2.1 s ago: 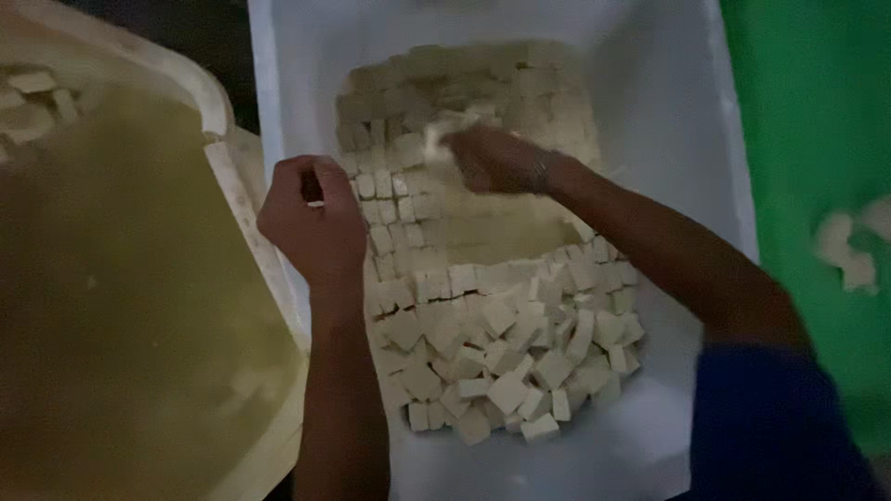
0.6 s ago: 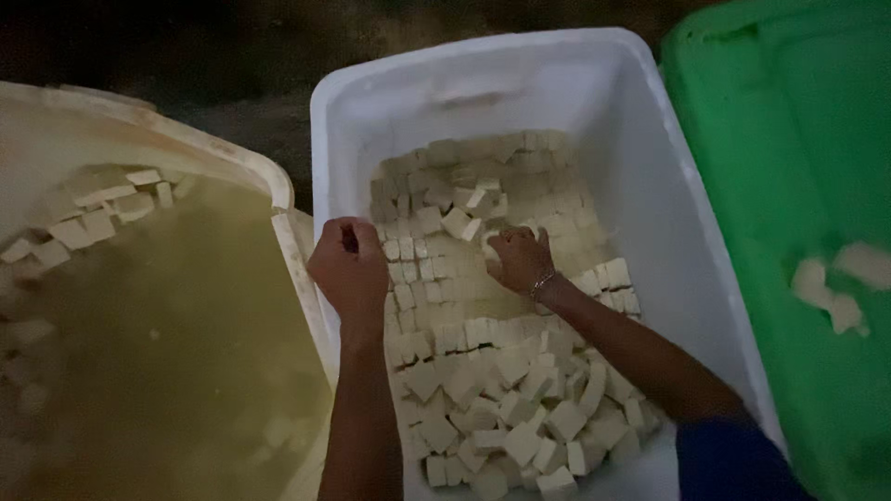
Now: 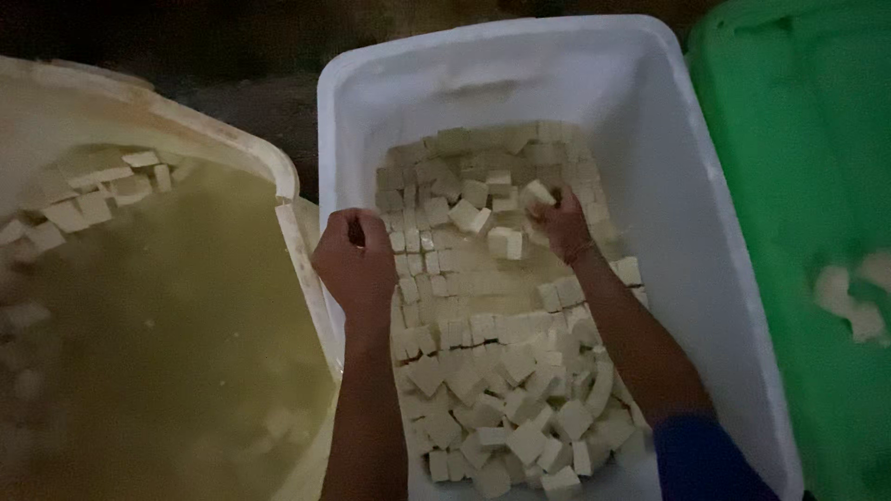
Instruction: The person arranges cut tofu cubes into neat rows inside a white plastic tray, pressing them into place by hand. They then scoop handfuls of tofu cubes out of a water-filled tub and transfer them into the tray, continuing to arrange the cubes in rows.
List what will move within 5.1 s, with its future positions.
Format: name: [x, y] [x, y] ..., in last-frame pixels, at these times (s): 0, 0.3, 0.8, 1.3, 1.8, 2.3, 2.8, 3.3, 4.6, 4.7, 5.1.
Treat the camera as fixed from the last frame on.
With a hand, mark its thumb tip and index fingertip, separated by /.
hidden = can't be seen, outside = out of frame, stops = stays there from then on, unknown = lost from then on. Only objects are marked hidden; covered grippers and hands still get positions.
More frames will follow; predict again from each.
white tofu cubes bunch: hidden hidden [493, 177] [532, 179] [550, 207] [499, 193] [495, 244] [499, 285] hidden hidden hidden
left hand: [366, 212]/[367, 214] [364, 218]/[366, 219] [364, 217]/[364, 218] [361, 215]/[362, 216] [358, 210]/[361, 210] [361, 214]/[360, 215] [371, 206]/[369, 207] [374, 191]/[368, 190] [563, 489]/[587, 482] outside outside
right hand: [520, 196]/[530, 190] [490, 174]/[495, 165] [482, 191]/[485, 175] [519, 194]/[531, 171] [531, 217]/[557, 190] [484, 226]/[485, 183] [516, 274]/[495, 242] [514, 310]/[490, 289] [509, 230]/[509, 219] [522, 239]/[522, 227] [547, 279]/[546, 262]

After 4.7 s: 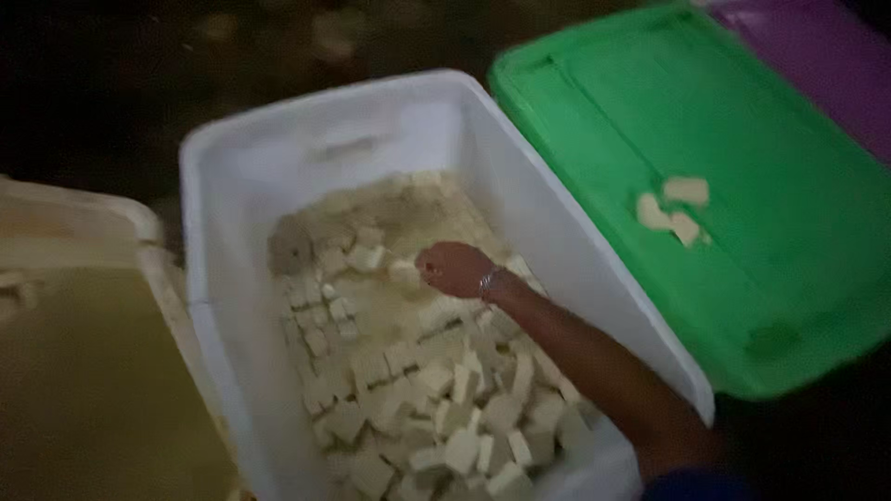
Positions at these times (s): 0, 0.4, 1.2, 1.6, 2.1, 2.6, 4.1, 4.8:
white tofu cube: [404, 274] [404, 274] [404, 274] [404, 274] [404, 274] [394, 265] [363, 324] hidden
white tofu cube: [425, 261] [425, 261] [425, 260] [429, 263] [430, 258] [415, 269] [380, 331] hidden
left hand: [458, 415]/[487, 408] [410, 491]/[448, 472] [291, 372]/[334, 351] [315, 191]/[316, 199] [301, 208]/[301, 215] [312, 219]/[305, 222] [301, 209]/[294, 213] [301, 208]/[298, 215]
right hand: [423, 272]/[423, 265] [456, 301]/[452, 289] [419, 294]/[439, 281] [439, 263]/[447, 250] [427, 273]/[438, 249] [410, 287]/[407, 268] [406, 355]/[380, 353] [404, 215]/[414, 210]

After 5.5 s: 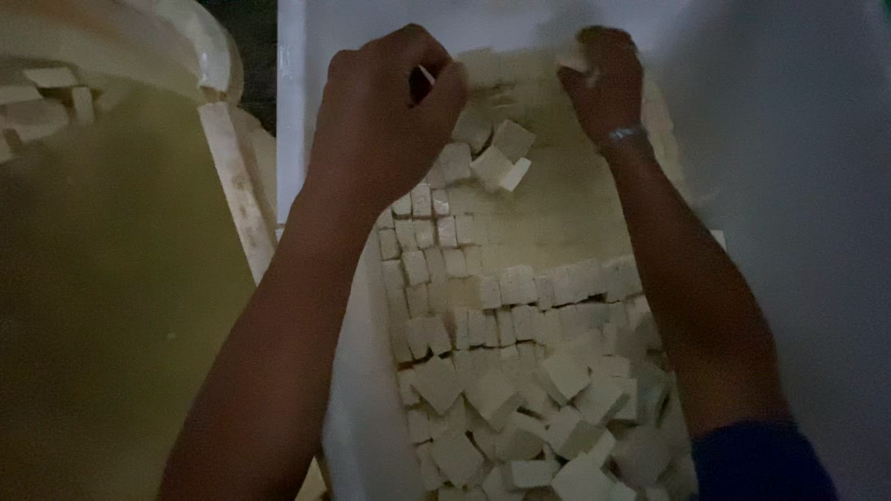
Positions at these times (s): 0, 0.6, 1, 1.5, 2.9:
white tofu cube: [572, 58] [573, 62] [505, 21] hidden hidden
left hand: [458, 70]/[447, 80] [457, 60]/[444, 69] [451, 38]/[440, 52] [469, 29]/[453, 36] [450, 26]/[441, 40]
right hand: [561, 74]/[580, 42] [565, 80]/[582, 43] [499, 40]/[526, 16] [479, 68]/[503, 29] [519, 199]/[526, 173]

